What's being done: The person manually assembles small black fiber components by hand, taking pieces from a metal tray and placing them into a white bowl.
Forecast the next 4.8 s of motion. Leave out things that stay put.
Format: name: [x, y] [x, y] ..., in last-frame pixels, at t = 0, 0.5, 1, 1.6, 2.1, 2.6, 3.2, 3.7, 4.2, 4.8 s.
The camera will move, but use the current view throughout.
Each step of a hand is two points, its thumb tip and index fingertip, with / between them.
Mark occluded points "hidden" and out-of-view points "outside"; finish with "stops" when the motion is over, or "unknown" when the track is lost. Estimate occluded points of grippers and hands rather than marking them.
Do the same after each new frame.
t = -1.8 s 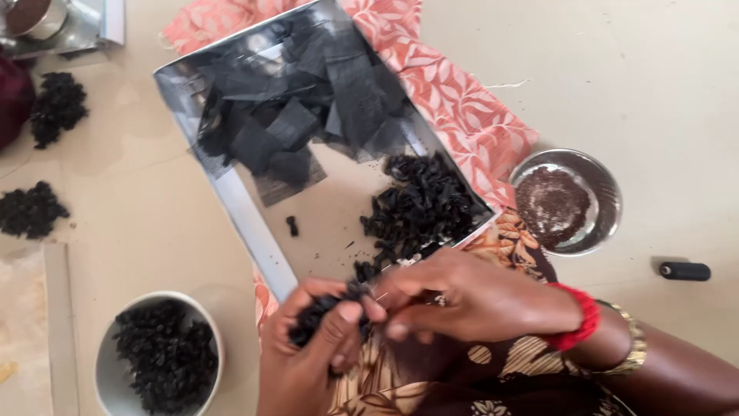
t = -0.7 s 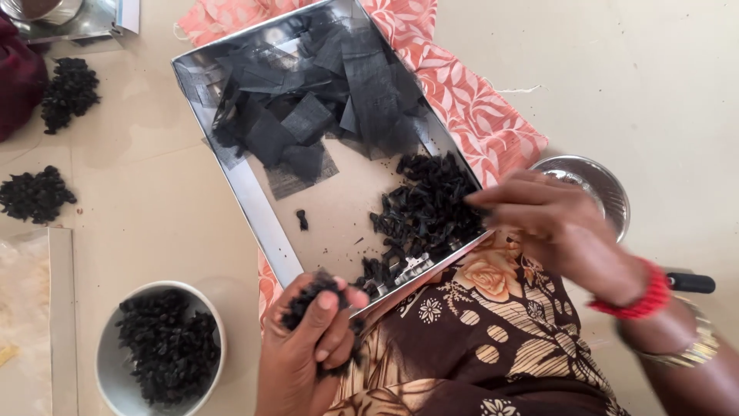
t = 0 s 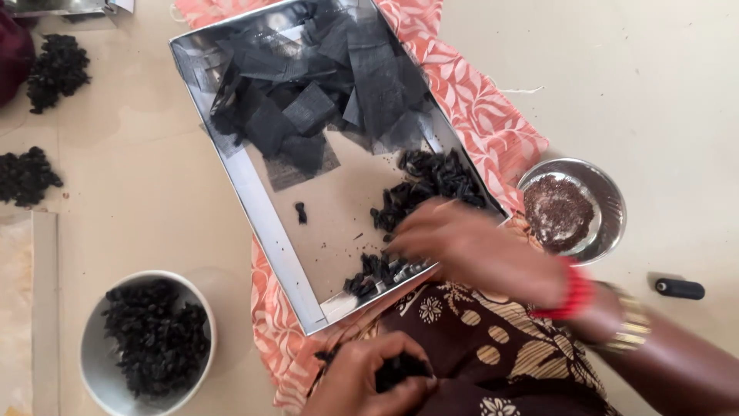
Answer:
strung bunch of black fabric pieces: [398, 370] [381, 357] [332, 304] [341, 295] [342, 292] [346, 290] [343, 285] [344, 286] [346, 292] [363, 300]
small twisted black fabric piece: [353, 284] [347, 281] [366, 270] [382, 268] [382, 265] [384, 265] hidden hidden hidden hidden
left hand: [424, 386]/[421, 372] [414, 358]/[416, 349] [362, 288]/[366, 276] [370, 276]/[379, 271] [374, 276]/[376, 268] [377, 274]/[381, 267] [375, 278]/[370, 275] [375, 277]/[379, 269] [377, 284]/[374, 282] [388, 294]/[394, 280]
right hand: [439, 252]/[395, 244] [363, 281]/[360, 278] [385, 275]/[381, 268] [399, 267]/[389, 262] [398, 265]/[388, 265] [401, 268]/[395, 265] [401, 290]/[376, 246] [406, 316]/[400, 318] [431, 251]/[418, 264] [431, 241]/[410, 231]

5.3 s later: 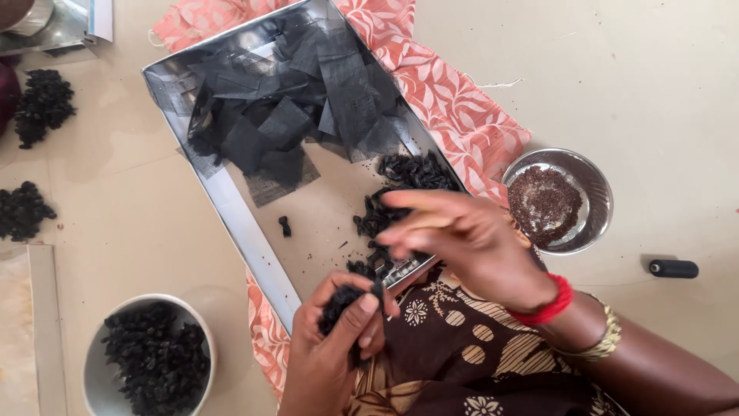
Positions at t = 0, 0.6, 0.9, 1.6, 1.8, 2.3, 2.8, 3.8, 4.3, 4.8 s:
strung bunch of black fabric pieces: [339, 307] [326, 292] [313, 299] [322, 317] [317, 312] [319, 315] [314, 305] [308, 312] [328, 317] [311, 297]
left hand: [367, 298]/[370, 290] [341, 277]/[358, 271] [333, 287]/[337, 279] [354, 309]/[361, 299] [353, 301]/[351, 293] [355, 300]/[361, 293] [335, 294]/[341, 288] [340, 299]/[335, 295] [360, 314]/[361, 301] [323, 287]/[332, 277]
right hand: [415, 236]/[390, 199] [398, 301]/[349, 304] [473, 233]/[434, 228] [395, 339]/[364, 302] [421, 316]/[391, 311] [394, 306]/[329, 275] [444, 259]/[401, 256] [417, 334]/[391, 334] [392, 289]/[341, 256] [386, 303]/[334, 289]

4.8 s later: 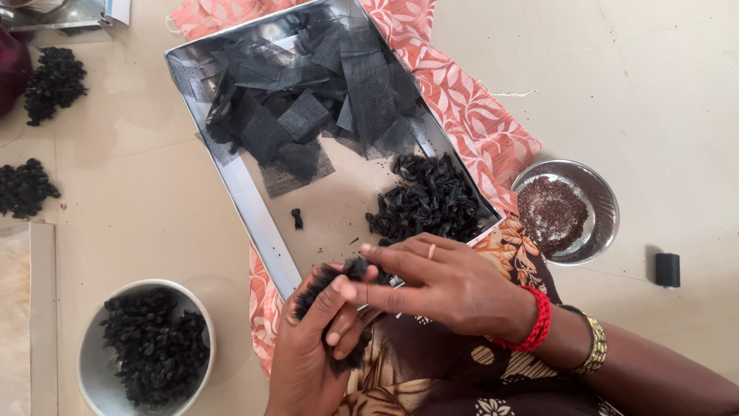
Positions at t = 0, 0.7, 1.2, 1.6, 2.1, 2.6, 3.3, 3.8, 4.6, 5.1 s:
strung bunch of black fabric pieces: [321, 289] [331, 298] [325, 303] [302, 339] [388, 394] [373, 371] [319, 301] [321, 298] [321, 292] [312, 288]
small twisted black fabric piece: hidden hidden hidden [358, 296] [358, 296] [349, 310] [350, 268] [355, 269] hidden hidden
left hand: [334, 280]/[343, 271] [351, 290]/[359, 279] [344, 297]/[354, 286] [349, 332]/[343, 321] [409, 407]/[415, 396] [392, 378]/[403, 367] [353, 285]/[354, 277] [353, 282]/[355, 272] [356, 288]/[354, 282] [341, 275]/[342, 268]
right hand: [398, 299]/[349, 280] [399, 310]/[350, 316] [481, 242]/[463, 230] [577, 275]/[553, 263] [399, 271]/[379, 265] [358, 306]/[364, 303] [363, 267]/[361, 264] [368, 275]/[364, 270] [384, 271]/[377, 281] [387, 308]/[378, 312]

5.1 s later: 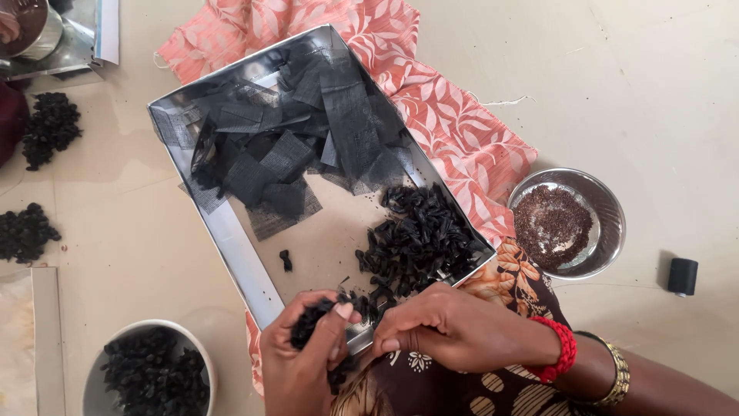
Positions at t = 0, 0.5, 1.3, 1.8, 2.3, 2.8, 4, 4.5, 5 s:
strung bunch of black fabric pieces: [313, 322] [346, 334] [348, 329] [342, 325] [327, 310] [308, 328] [317, 325] [302, 332] [308, 373]
left hand: [342, 307]/[343, 299] [373, 332]/[376, 328] [370, 323]/[375, 313] [367, 314]/[370, 306] [337, 295]/[353, 288] [327, 316]/[335, 310] [345, 313]/[353, 308] [320, 318]/[333, 311] [347, 368]/[344, 361]
right hand: [389, 346]/[380, 350] [403, 283]/[384, 276] [404, 283]/[387, 277] [421, 253]/[400, 226] [391, 314]/[351, 301] [580, 245]/[550, 246] [392, 328]/[324, 291] [506, 242]/[458, 249] [552, 309]/[532, 309]

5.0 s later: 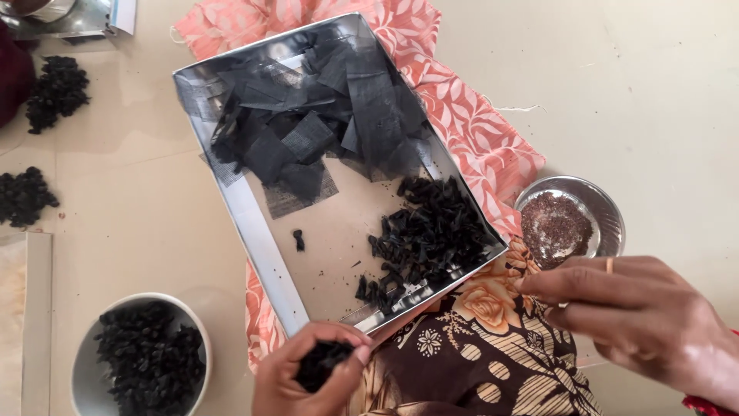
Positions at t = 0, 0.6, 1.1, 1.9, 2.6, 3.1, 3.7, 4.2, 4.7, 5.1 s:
strung bunch of black fabric pieces: [322, 362] [371, 357] [305, 315] [320, 307] [334, 308] [343, 309] [324, 300] [347, 309] stops
small twisted black fabric piece: [299, 239] [299, 239] [333, 260] [345, 284] [376, 297] hidden hidden hidden hidden hidden
left hand: [361, 359]/[358, 352] [404, 350]/[404, 350] [323, 291]/[331, 287] [347, 292]/[352, 291] [360, 300]/[367, 292] [368, 301]/[377, 301] [347, 286]/[355, 281] [367, 302]/[383, 298] [367, 290]/[371, 290] [370, 299]/[373, 294]
right hand: [570, 313]/[550, 311] [357, 256]/[303, 255] [342, 267]/[338, 269] [388, 309]/[355, 282] [397, 330]/[372, 340] [415, 263]/[391, 251] [422, 322]/[401, 330] [410, 263]/[392, 256] [416, 268]/[415, 289] [410, 260]/[397, 253]

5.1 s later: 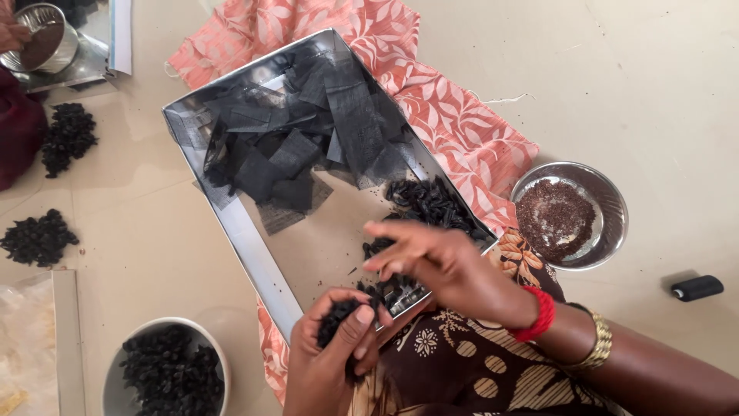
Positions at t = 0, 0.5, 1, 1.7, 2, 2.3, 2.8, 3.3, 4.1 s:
strung bunch of black fabric pieces: [338, 320] [332, 309] [308, 324] [327, 326] [325, 324] [332, 321] [309, 330] [321, 331] [330, 318]
left hand: [364, 309]/[367, 304] [344, 297]/[353, 287] [326, 313]/[332, 307] [354, 312]/[357, 310] [357, 313]/[359, 305] [356, 317]/[361, 304] [330, 321]/[340, 319] [349, 318]/[348, 314] [345, 309]/[356, 296]
right hand: [397, 268]/[381, 263] [396, 327]/[342, 343] [598, 251]/[570, 254] [430, 289]/[396, 257] [399, 333]/[327, 286] [407, 331]/[349, 346] [587, 242]/[525, 238] [418, 348]/[390, 360] [386, 335]/[329, 339]

